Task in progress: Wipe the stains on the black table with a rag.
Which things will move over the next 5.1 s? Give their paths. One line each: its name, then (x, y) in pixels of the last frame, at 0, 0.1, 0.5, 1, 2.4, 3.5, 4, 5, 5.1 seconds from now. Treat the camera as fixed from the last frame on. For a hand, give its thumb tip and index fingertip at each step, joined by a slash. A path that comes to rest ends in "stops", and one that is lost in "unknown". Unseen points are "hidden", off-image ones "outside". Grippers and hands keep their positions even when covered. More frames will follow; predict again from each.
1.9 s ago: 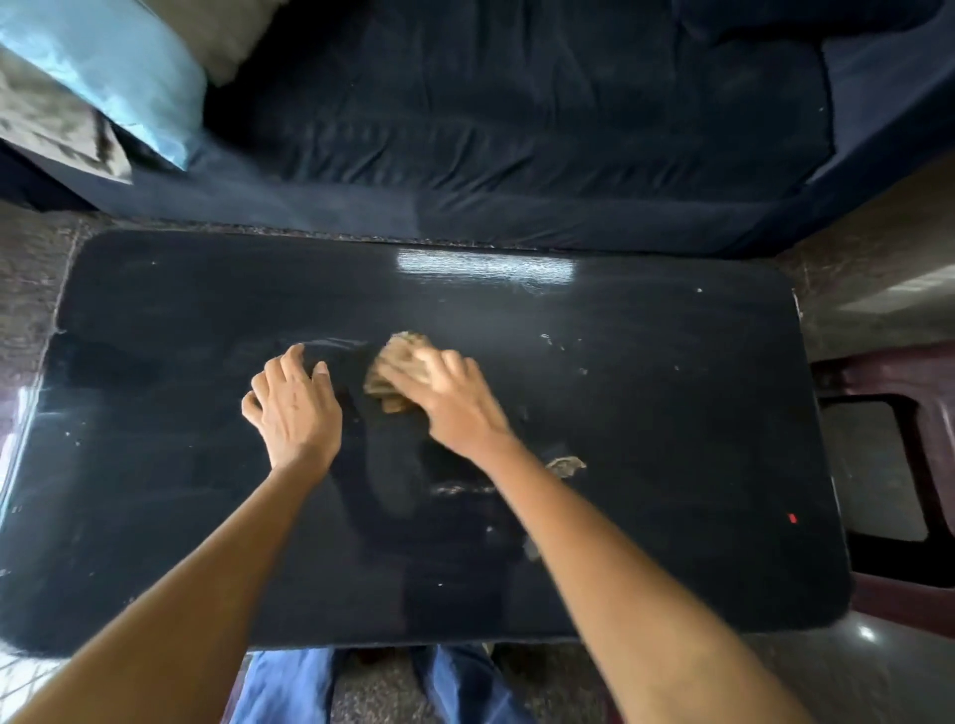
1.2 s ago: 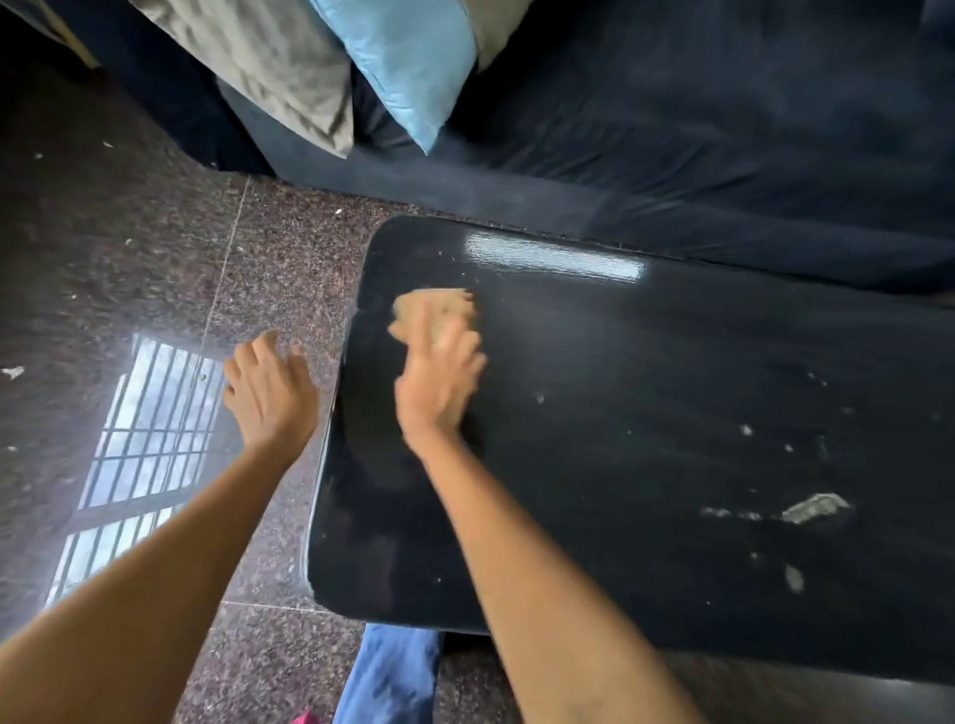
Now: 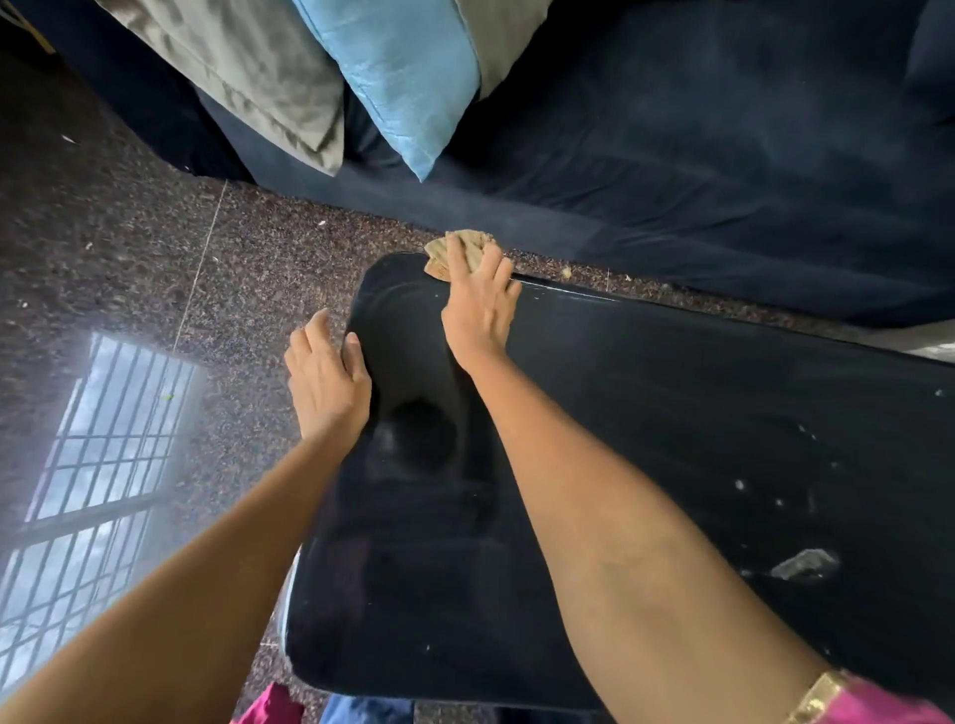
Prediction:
tan striped rag: (460, 255) (501, 263) (710, 307) outside (309, 416) outside (941, 600) (408, 579) (484, 585)
left hand: (344, 337)/(320, 313) (366, 337)/(340, 310) (588, 347)/(561, 321) (833, 393)/(814, 364) (237, 521)/(228, 483) (801, 539)/(783, 502) (679, 555)/(666, 513) (331, 615)/(309, 579) (408, 611)/(382, 574)
right hand: (466, 294)/(457, 236) (508, 302)/(501, 243) (713, 338)/(710, 297) outside (324, 461)/(300, 423) outside (889, 626)/(954, 590) (415, 632)/(393, 571) (486, 641)/(476, 576)

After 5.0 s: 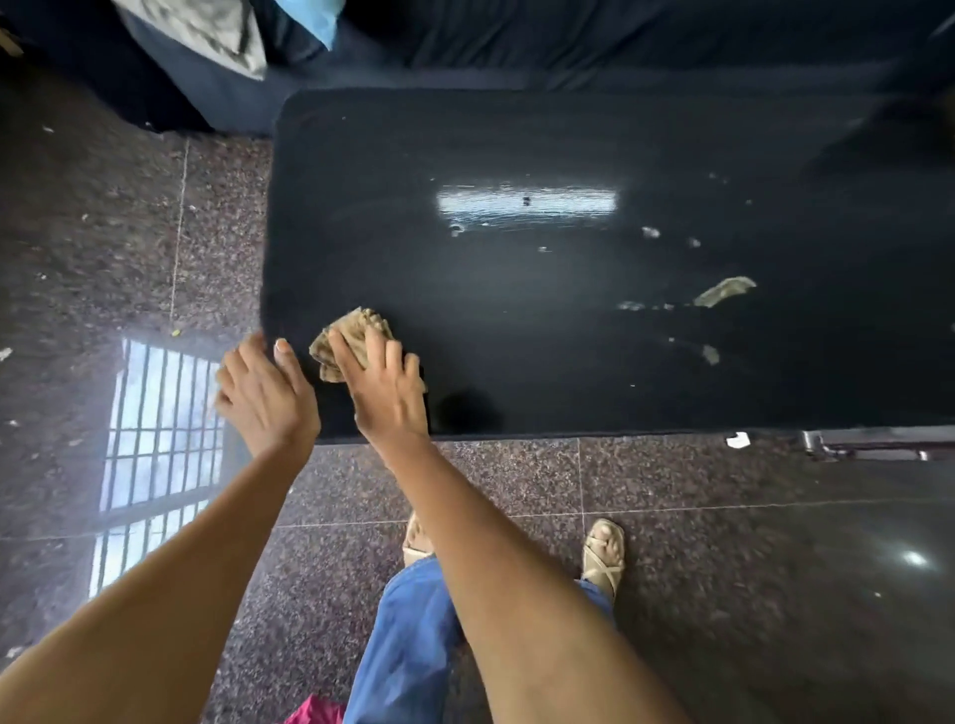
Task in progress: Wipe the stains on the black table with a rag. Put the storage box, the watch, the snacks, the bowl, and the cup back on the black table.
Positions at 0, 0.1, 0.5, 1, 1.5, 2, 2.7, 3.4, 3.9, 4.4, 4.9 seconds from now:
tan striped rag: (352, 343) (416, 343) (745, 328) (952, 366) (639, 355) (284, 372) (741, 412) (908, 487) outside outside outside
left hand: (275, 345)/(260, 335) (338, 335)/(319, 323) (613, 331)/(585, 312) (628, 332)/(600, 313) (298, 362)/(279, 351) (164, 406)/(203, 418) (410, 426)/(413, 440) outside outside outside outside
right hand: (366, 385)/(339, 340) (434, 394)/(412, 335) (785, 389)/(774, 328) (939, 400)/outside (603, 405)/(639, 347) (286, 412)/(264, 378) (733, 444)/(761, 400) outside outside outside outside

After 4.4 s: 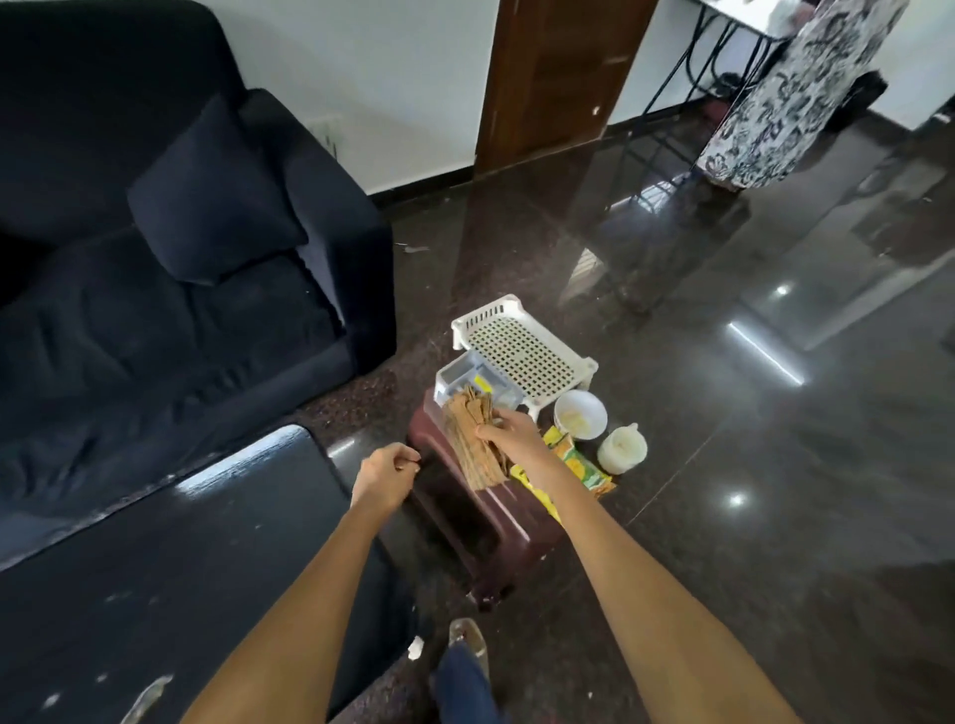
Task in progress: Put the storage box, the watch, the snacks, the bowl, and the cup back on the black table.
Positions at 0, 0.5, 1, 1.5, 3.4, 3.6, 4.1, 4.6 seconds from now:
tan striped rag: (476, 437) (528, 353) (532, 358) stops
grey compartment storage box: (475, 379) (475, 379) (475, 379) (475, 379) (303, 539) (222, 603) outside outside
gold wristwatch: (518, 447) (518, 447) (518, 447) (518, 447) (495, 458) (372, 503) outside outside
left hand: (410, 471)/(420, 465) (471, 420)/(476, 417) (458, 422)/(459, 420) (445, 377)/(427, 363) (265, 591)/(276, 570) (180, 670)/(186, 648) outside outside
right hand: (478, 435)/(472, 425) (531, 349)/(533, 353) (535, 378)/(535, 380) (521, 413)/(521, 422) (465, 460)/(469, 470) (365, 505)/(374, 522) outside outside

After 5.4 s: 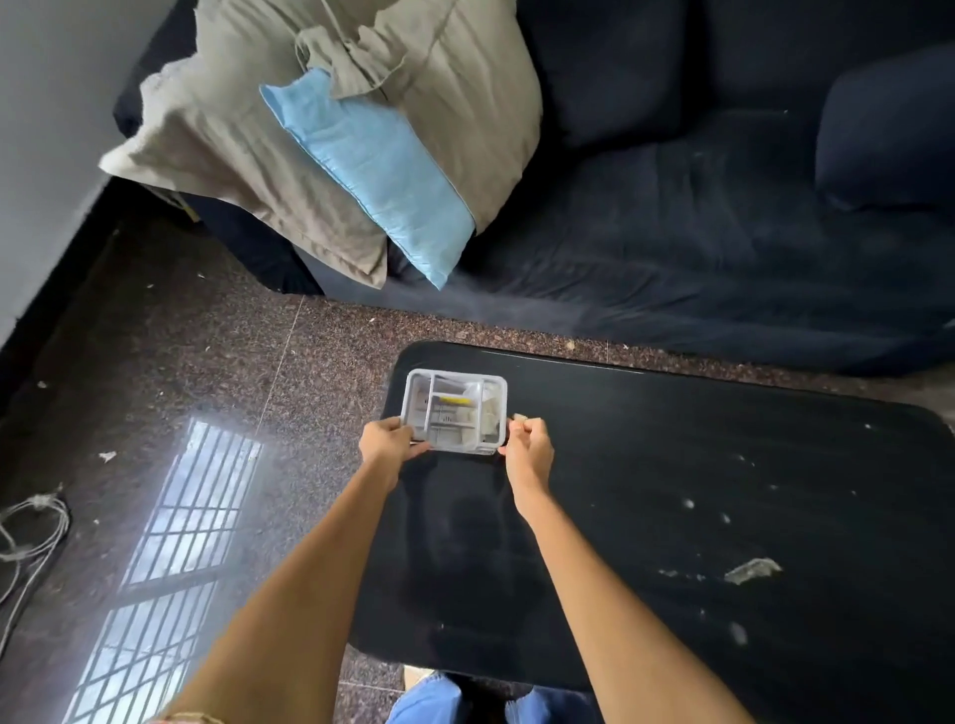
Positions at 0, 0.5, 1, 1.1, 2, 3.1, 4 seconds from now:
gold wristwatch: (516, 422) (528, 439) (507, 549) (511, 554) (443, 545) stops
left hand: (406, 438)/(416, 437) (405, 433)/(387, 432) (498, 534)/(510, 543) (500, 537)/(511, 527) (428, 500)/(449, 488) (723, 593)/(722, 586) outside
right hand: (514, 427)/(508, 428) (522, 446)/(520, 444) (515, 580)/(503, 587) (520, 599)/(510, 604) (430, 597)/(434, 626) (770, 626)/(760, 649) outside

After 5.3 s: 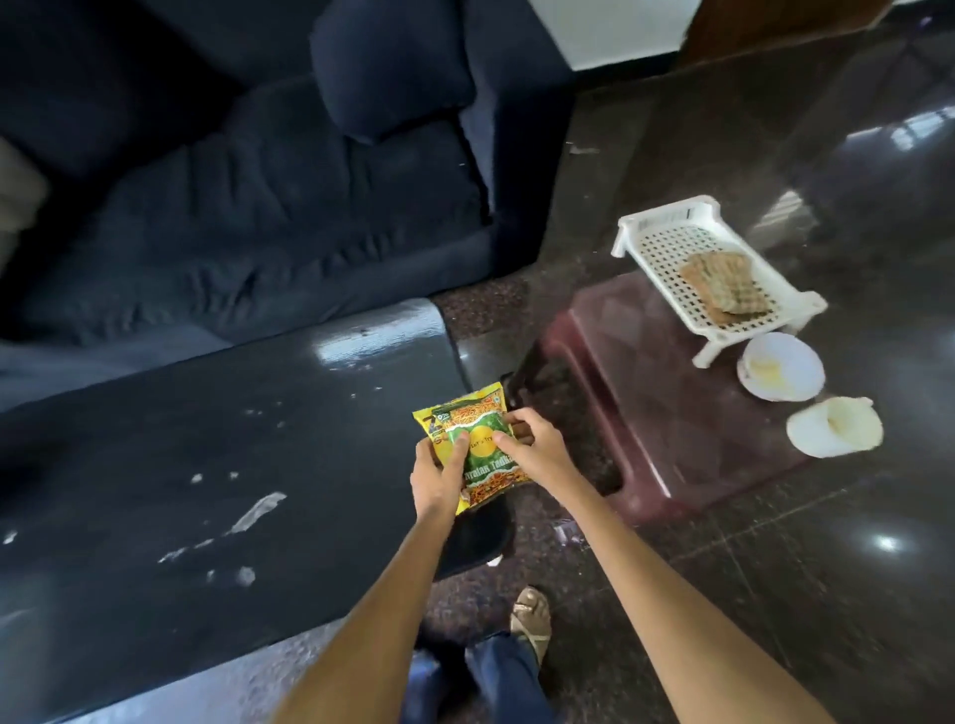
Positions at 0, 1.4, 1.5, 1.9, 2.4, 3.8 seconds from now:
green and orange snack packet: (483, 445) (324, 499) (325, 502) (320, 518) (329, 526) (329, 526)
yellow soya chunks packet: (443, 430) (413, 494) stops
white bowl: (780, 367) (780, 367) (780, 367) (780, 367) (780, 367) (733, 398)
white cup with handle: (836, 427) (836, 427) (836, 427) (836, 427) (836, 427) (771, 450)
left hand: (462, 434)/(449, 440) (323, 511)/(293, 489) (322, 513)/(292, 492) (320, 529)/(281, 501) (441, 446)/(428, 427) (699, 412)/(707, 417)
right hand: (494, 436)/(500, 423) (336, 506)/(344, 501) (334, 512)/(342, 508) (335, 511)/(350, 490) (491, 423)/(496, 413) (763, 456)/(814, 432)

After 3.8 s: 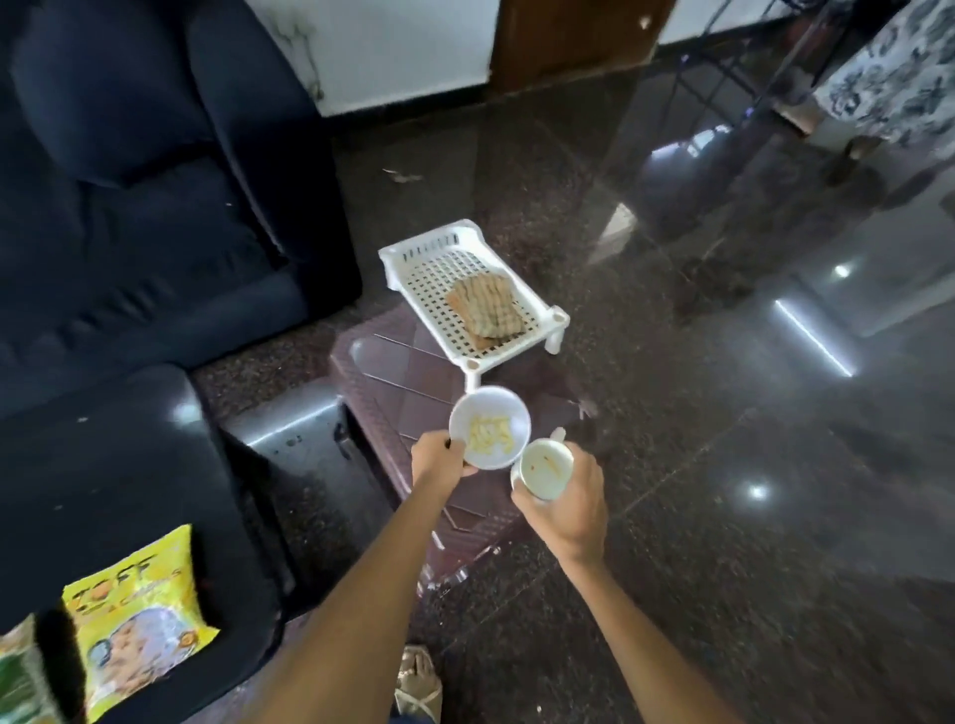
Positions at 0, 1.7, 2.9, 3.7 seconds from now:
white bowl: (489, 427) outside outside outside
white cup with handle: (545, 469) outside (57, 452) (12, 470)
left hand: (455, 450)/(470, 451) outside outside outside
right hand: (514, 486)/(558, 450) outside (25, 482)/(66, 426) outside/(41, 464)

